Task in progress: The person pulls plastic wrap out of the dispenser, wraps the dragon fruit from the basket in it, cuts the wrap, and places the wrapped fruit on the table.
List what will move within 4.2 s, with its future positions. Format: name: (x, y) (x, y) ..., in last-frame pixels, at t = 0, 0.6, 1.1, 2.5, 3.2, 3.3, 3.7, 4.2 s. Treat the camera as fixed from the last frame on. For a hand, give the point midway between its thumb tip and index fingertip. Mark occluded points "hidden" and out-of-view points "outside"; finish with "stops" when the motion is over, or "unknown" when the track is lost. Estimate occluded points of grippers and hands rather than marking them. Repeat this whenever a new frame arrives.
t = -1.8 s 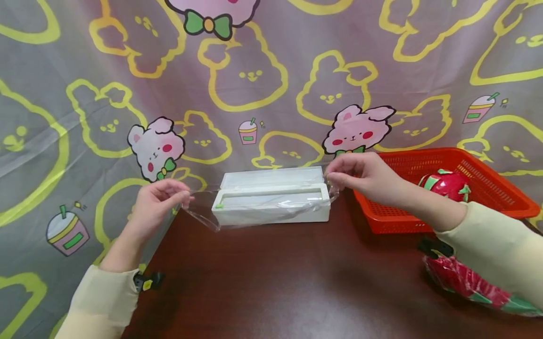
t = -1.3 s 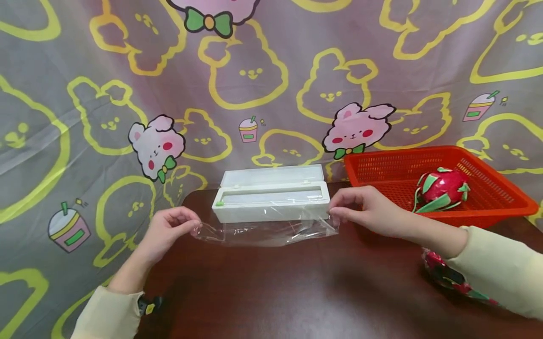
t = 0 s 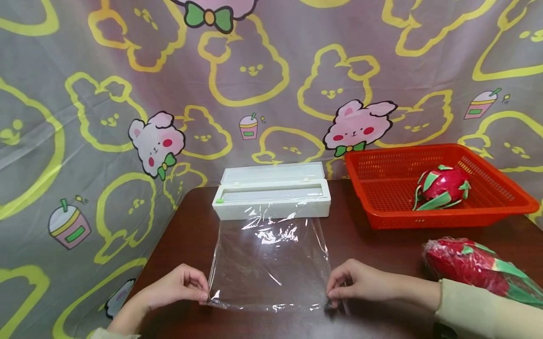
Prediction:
clear plastic wrap sheet: (270, 258) (269, 260) (269, 261) (270, 270) stops
left hand: (205, 298) (203, 311) (204, 317) (212, 292) (225, 286) stops
right hand: (330, 301) (328, 318) (328, 319) (340, 335) (337, 299) (339, 290) (358, 245) (393, 203)

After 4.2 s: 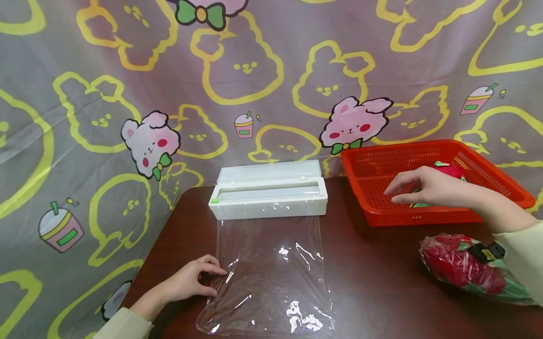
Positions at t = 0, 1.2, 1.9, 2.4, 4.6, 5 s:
red dragon fruit with green leaves: (445, 175) (445, 175) (437, 185) (433, 186) (430, 187) (433, 181)
right hand: (389, 200) (429, 159) (432, 173) (435, 175) (441, 186) (444, 177)

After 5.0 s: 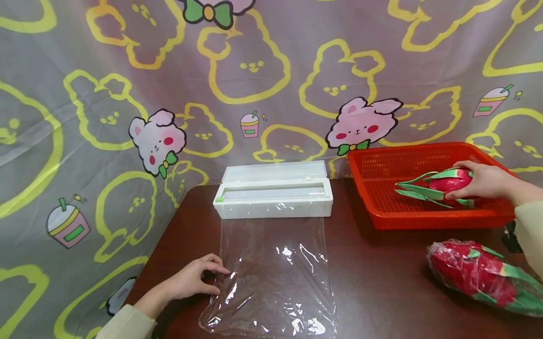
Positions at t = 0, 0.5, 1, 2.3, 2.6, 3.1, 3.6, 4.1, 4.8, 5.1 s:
red dragon fruit with green leaves: (445, 186) (441, 162) (406, 155) (284, 224) (272, 233) (267, 247) (269, 247) (270, 246) (274, 245) (274, 245)
left hand: (225, 285) (226, 284) (225, 285) (224, 286) (224, 286) (224, 287) (224, 286) (224, 286) (214, 285) (210, 302)
right hand: (454, 181) (451, 157) (414, 150) (291, 219) (277, 229) (270, 242) (271, 244) (271, 241) (290, 239) (307, 266)

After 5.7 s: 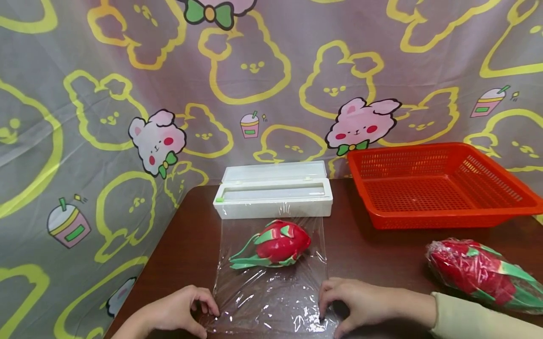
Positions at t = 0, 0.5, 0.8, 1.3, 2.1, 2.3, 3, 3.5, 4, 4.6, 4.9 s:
clear plastic wrap sheet: (271, 271) (272, 271) (272, 271) (271, 267) (267, 251) (268, 245) (272, 239) stops
left hand: (211, 328) (212, 327) (212, 325) (206, 317) (206, 272) (211, 257) (249, 224) (261, 228) (261, 228) (262, 253) (265, 244)
right hand: (327, 330) (334, 325) (332, 331) (329, 314) (311, 250) (301, 235) (285, 223) (286, 221) (286, 229) stops

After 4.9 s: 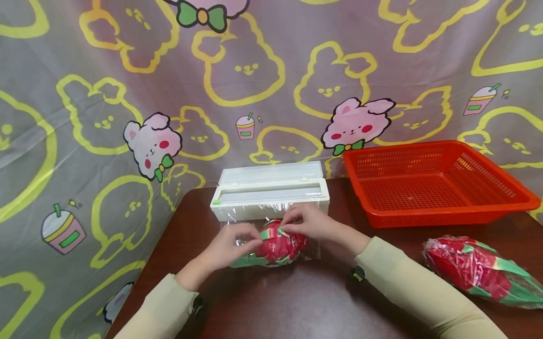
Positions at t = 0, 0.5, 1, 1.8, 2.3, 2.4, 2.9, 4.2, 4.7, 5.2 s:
clear plastic wrap sheet: (271, 239) (270, 239) (270, 239) (270, 239) (269, 238) (269, 238) (269, 238) (271, 230) stops
red dragon fruit with green leaves: (274, 244) (273, 244) (273, 245) (272, 244) (272, 244) (271, 244) (270, 243) (272, 233) stops
left hand: (262, 245) (261, 236) (262, 234) (262, 233) (260, 232) (260, 231) (257, 229) (264, 236) stops
right hand: (280, 230) (278, 231) (277, 227) (281, 229) (281, 244) (280, 244) (276, 243) (278, 232) stops

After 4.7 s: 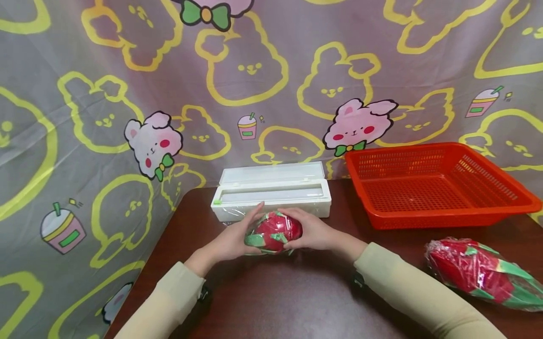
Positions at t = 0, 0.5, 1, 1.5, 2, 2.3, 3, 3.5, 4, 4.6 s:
right hand: (280, 230) (279, 229) (280, 227) (278, 222) (277, 223) (276, 224) (290, 221) (306, 230) (297, 221) (293, 218)

